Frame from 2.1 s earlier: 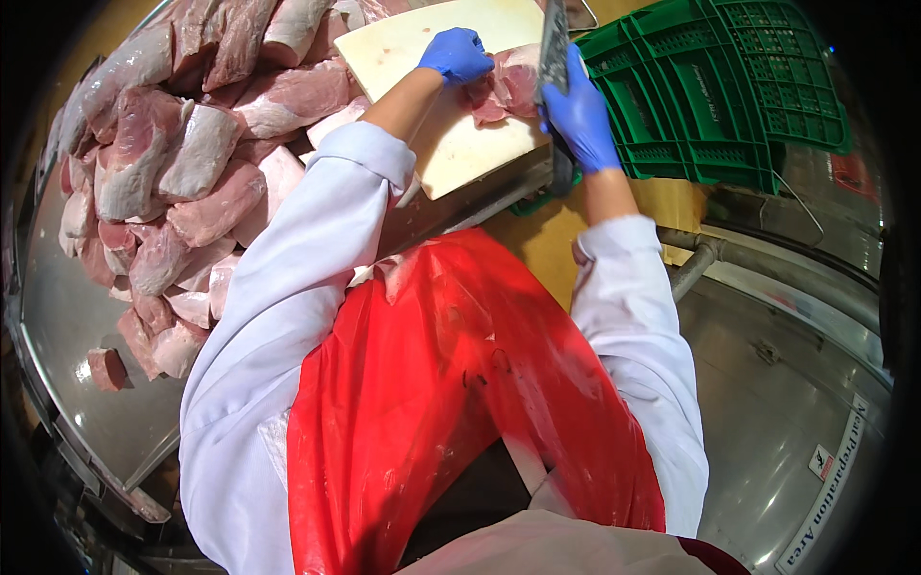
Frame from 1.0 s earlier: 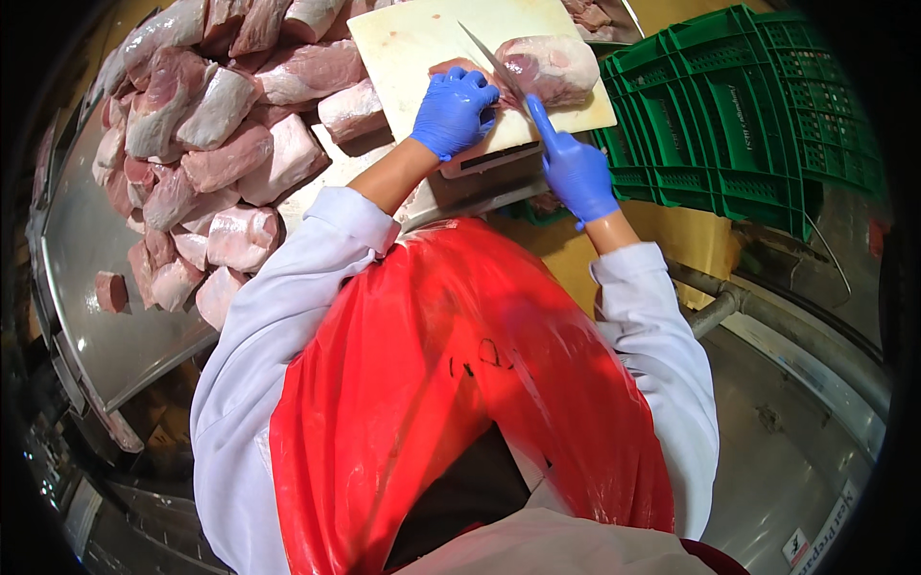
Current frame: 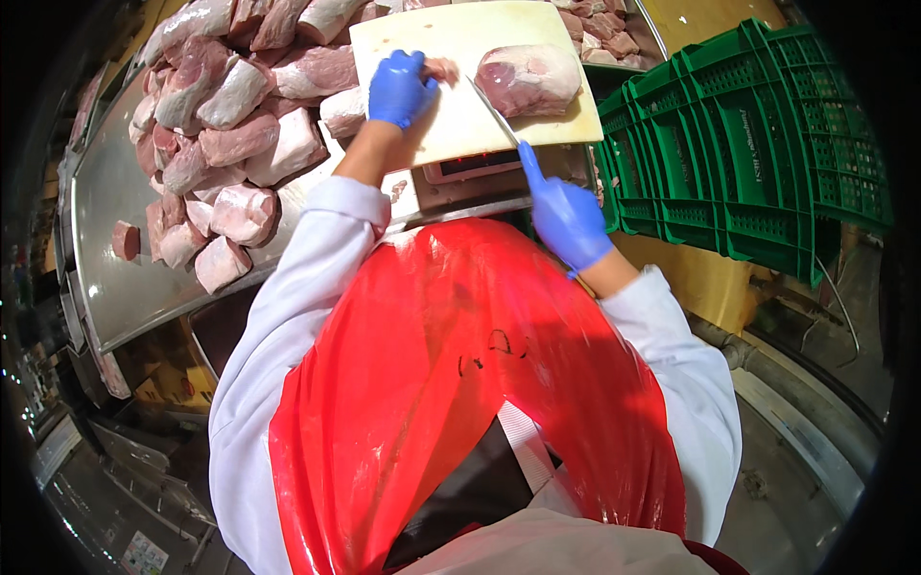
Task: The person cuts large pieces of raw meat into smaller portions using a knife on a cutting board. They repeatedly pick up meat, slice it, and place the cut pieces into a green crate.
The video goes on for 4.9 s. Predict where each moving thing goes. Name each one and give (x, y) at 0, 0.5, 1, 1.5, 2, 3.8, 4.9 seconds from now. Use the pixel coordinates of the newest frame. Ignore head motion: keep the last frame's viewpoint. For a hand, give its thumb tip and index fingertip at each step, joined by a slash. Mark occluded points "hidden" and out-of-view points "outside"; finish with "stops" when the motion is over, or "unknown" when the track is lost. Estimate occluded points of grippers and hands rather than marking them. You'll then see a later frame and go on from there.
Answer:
large knife with black handle: (511, 134) (595, 163) (581, 105) (632, 174) (654, 210) (610, 193) (636, 166)
rounded chunk of raw pork: (527, 81) (527, 81) (527, 81) (527, 81) (526, 62) hidden hidden
oblong pork chunk with fat cap: (343, 112) (343, 112) (343, 112) (343, 112) hidden (334, 167) (482, 70)
thin pork trimming: (436, 69) (211, 276) hidden hidden hidden hidden hidden
left hand: (430, 80)/(421, 71) (215, 274)/(215, 275) (367, 147)/(334, 122) (464, 108)/(446, 57) (505, 85)/(466, 21) (319, 166)/(331, 157) (434, 65)/(402, 60)
right hand: (543, 195)/(526, 143) (599, 208)/(612, 162) (575, 119)/(597, 75) (630, 178)/(658, 146) (637, 226)/(662, 210) (594, 232)/(626, 197) (621, 199)/(637, 173)

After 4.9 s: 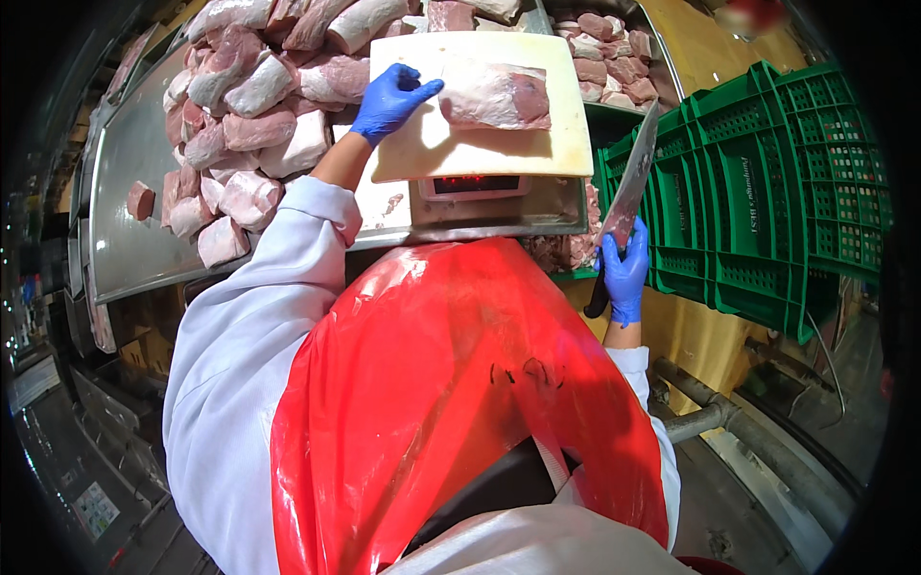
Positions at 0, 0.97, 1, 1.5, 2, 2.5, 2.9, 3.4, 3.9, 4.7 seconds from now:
large knife with black handle: (625, 204) (544, 81) (548, 71) (564, 94) (490, 154) (541, 110) (499, 96) (480, 132) (481, 137) (499, 113)
small triangular pork trimming: hidden hidden hidden hidden hidden hidden hidden (454, 131) (453, 136) (440, 147)
left hand: (441, 87)/(415, 79) (422, 97)/(408, 88) (416, 97)/(398, 92) (415, 55)/(451, 58) (328, 103)/(341, 92) (476, 130)/(457, 129) (453, 129)/(450, 133) (459, 136)/(454, 140) (454, 148)/(449, 150) (409, 120)/(398, 116)
right hand: (606, 235)/(625, 211) (534, 85)/(547, 69) (536, 82)/(548, 67) (544, 107)/(553, 96) (544, 207)/(505, 163) (545, 150)/(559, 101) (511, 136)/(512, 87) (542, 175)/(496, 139) (540, 186)/(494, 144) (507, 164)/(514, 113)

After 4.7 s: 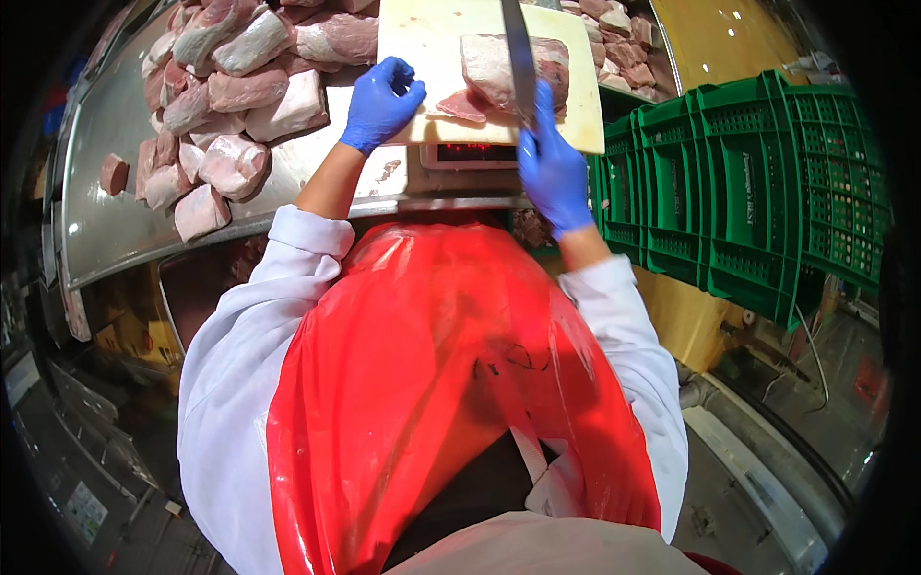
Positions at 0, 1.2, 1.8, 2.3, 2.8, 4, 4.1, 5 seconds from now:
large knife with black handle: (524, 83) (545, 66) (474, 158) (539, 36) (477, 121) (467, 116) (476, 56) (472, 73)
broad thin pork slice: hidden (480, 61) (471, 64) (486, 71) (464, 66) (463, 76) (460, 73) (424, 69)
left hand: (423, 83)/(409, 78) (494, 80)/(473, 72) (458, 74)/(446, 72) (485, 61)/(480, 62) (455, 48)/(452, 41) (457, 64)/(453, 60) (453, 62)/(450, 60) (470, 133)/(465, 122)
right hand: (526, 135)/(541, 86) (523, 93)/(570, 59) (469, 239)/(485, 181) (521, 37)/(547, 27) (472, 179)/(498, 119) (463, 176)/(491, 113) (468, 102)/(501, 54) (498, 139)/(485, 82)

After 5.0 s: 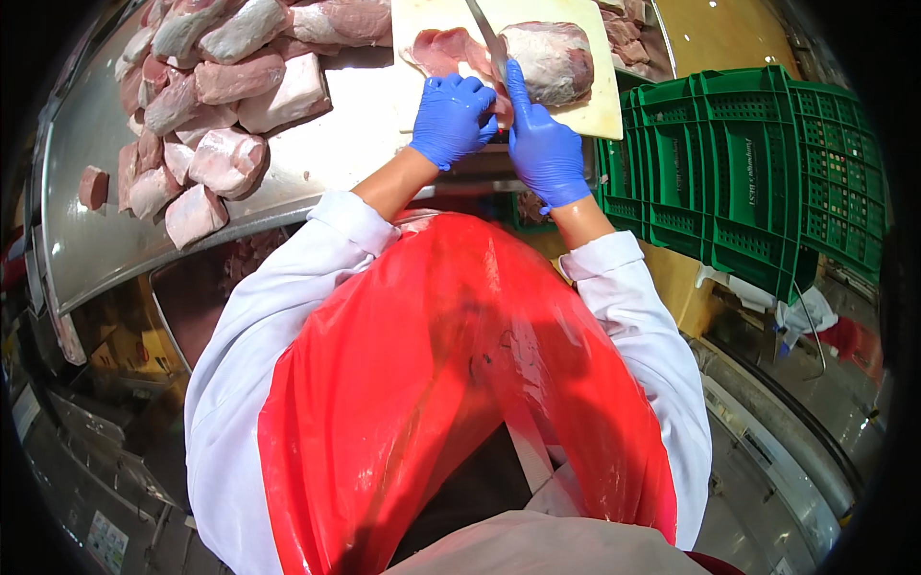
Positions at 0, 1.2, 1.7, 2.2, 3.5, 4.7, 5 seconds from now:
large knife with black handle: (498, 57) (505, 100) (550, 205) (733, 204) (636, 197) (560, 159) (599, 126)
broad thin pork slice: (446, 52) (475, 65) (470, 29) (250, 98) hidden hidden hidden
left hand: (492, 118)/(487, 107) (469, 87)/(471, 72) (472, 34)/(472, 22) (238, 84)/(250, 72) (566, 46)/(545, 25) (406, 61)/(388, 48) (502, 88)/(483, 86)
right hand: (523, 125)/(513, 68) (508, 168)/(518, 111) (556, 259)/(577, 209) (698, 220)/(736, 212) (620, 212)/(648, 199) (596, 208)/(579, 169) (598, 173)/(615, 135)

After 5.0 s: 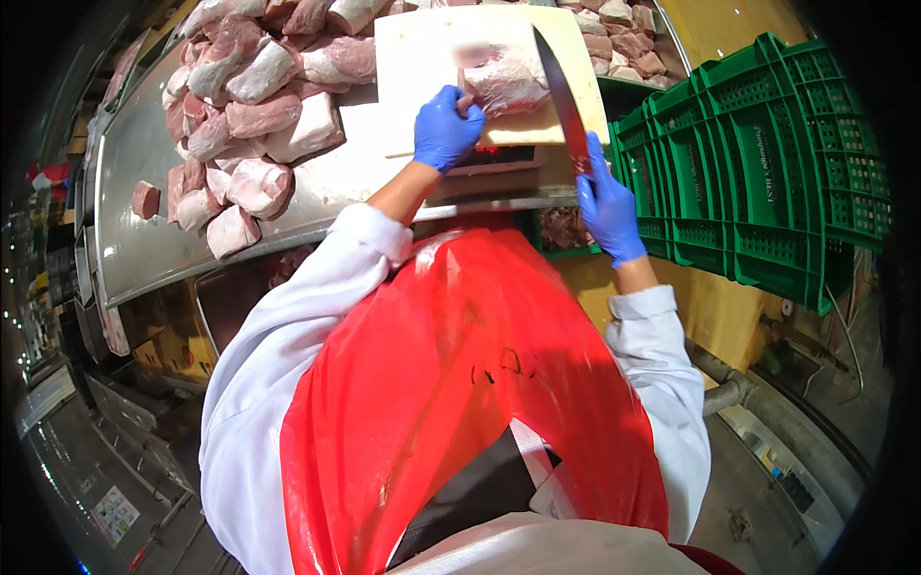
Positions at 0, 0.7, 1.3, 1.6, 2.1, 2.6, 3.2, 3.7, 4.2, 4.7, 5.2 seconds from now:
large knife with black handle: (574, 129) (559, 180) (544, 57) (510, 39) (463, 126) (485, 39) (493, 156) (466, 76) (511, 124) (528, 151) (473, 71)
long pink pork slice: (468, 103) (446, 111) (446, 112) (446, 112) (446, 112) (446, 112) (446, 112) (446, 112) (463, 119) (449, 99) (444, 82)
left hand: (480, 107)/(463, 107) (417, 105)/(405, 93) (498, 67)/(500, 64) (480, 55)/(485, 53) (474, 47)/(476, 40) (475, 72)/(472, 66) (457, 74)/(454, 70) (449, 75)/(444, 70) (462, 126)/(455, 104) (423, 103)/(420, 95) (449, 93)/(448, 79)
right hand: (582, 179)/(589, 136) (584, 225)/(573, 175) (533, 88)/(564, 50) (499, 55)/(536, 25) (465, 164)/(485, 110) (480, 68)/(511, 30) (517, 236)/(509, 165) (483, 139)/(485, 93) (541, 187)/(518, 128) (579, 216)/(546, 163) (479, 113)/(495, 66)

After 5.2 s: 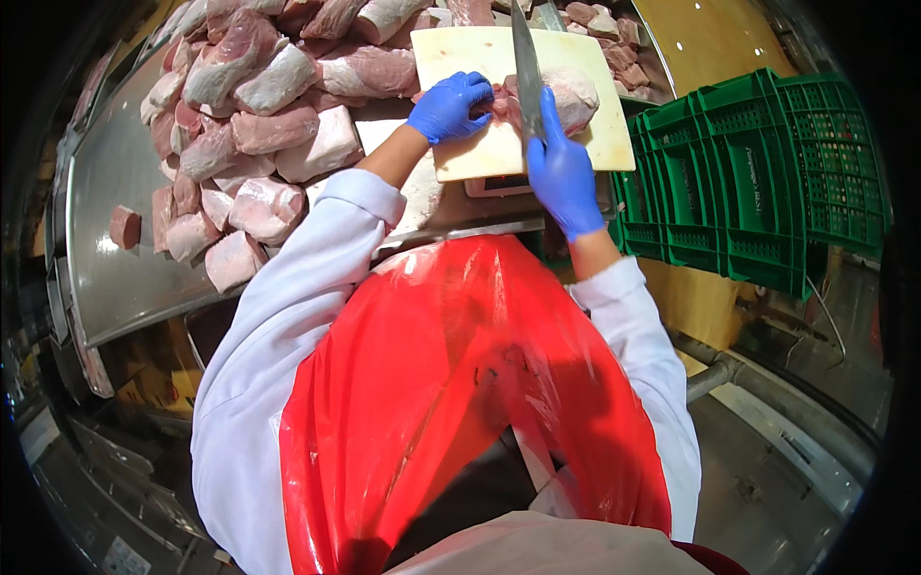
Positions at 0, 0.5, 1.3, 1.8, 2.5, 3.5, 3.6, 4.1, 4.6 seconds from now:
large knife with black handle: (530, 101) (530, 155) (636, 193) (592, 122) (606, 119) (608, 175) (576, 133) (559, 188) (536, 101)
long pink pork slice: (484, 105) (500, 89) (235, 321) hidden hidden hidden hidden hidden hidden
left hand: (488, 116)/(488, 102) (494, 89)/(490, 79) (221, 293)/(215, 293) (504, 73)/(492, 55) (522, 132)/(516, 112) (527, 134)/(520, 126) (522, 132)/(516, 127) (476, 101)/(471, 100) (516, 136)/(513, 131)
right hand: (535, 143)/(550, 98) (539, 221)/(545, 173) (634, 224)/(650, 190) (581, 135)/(587, 121) (594, 148)/(604, 128) (609, 221)/(623, 176) (582, 185)/(594, 138) (583, 267)/(576, 205) (545, 157)/(549, 107)

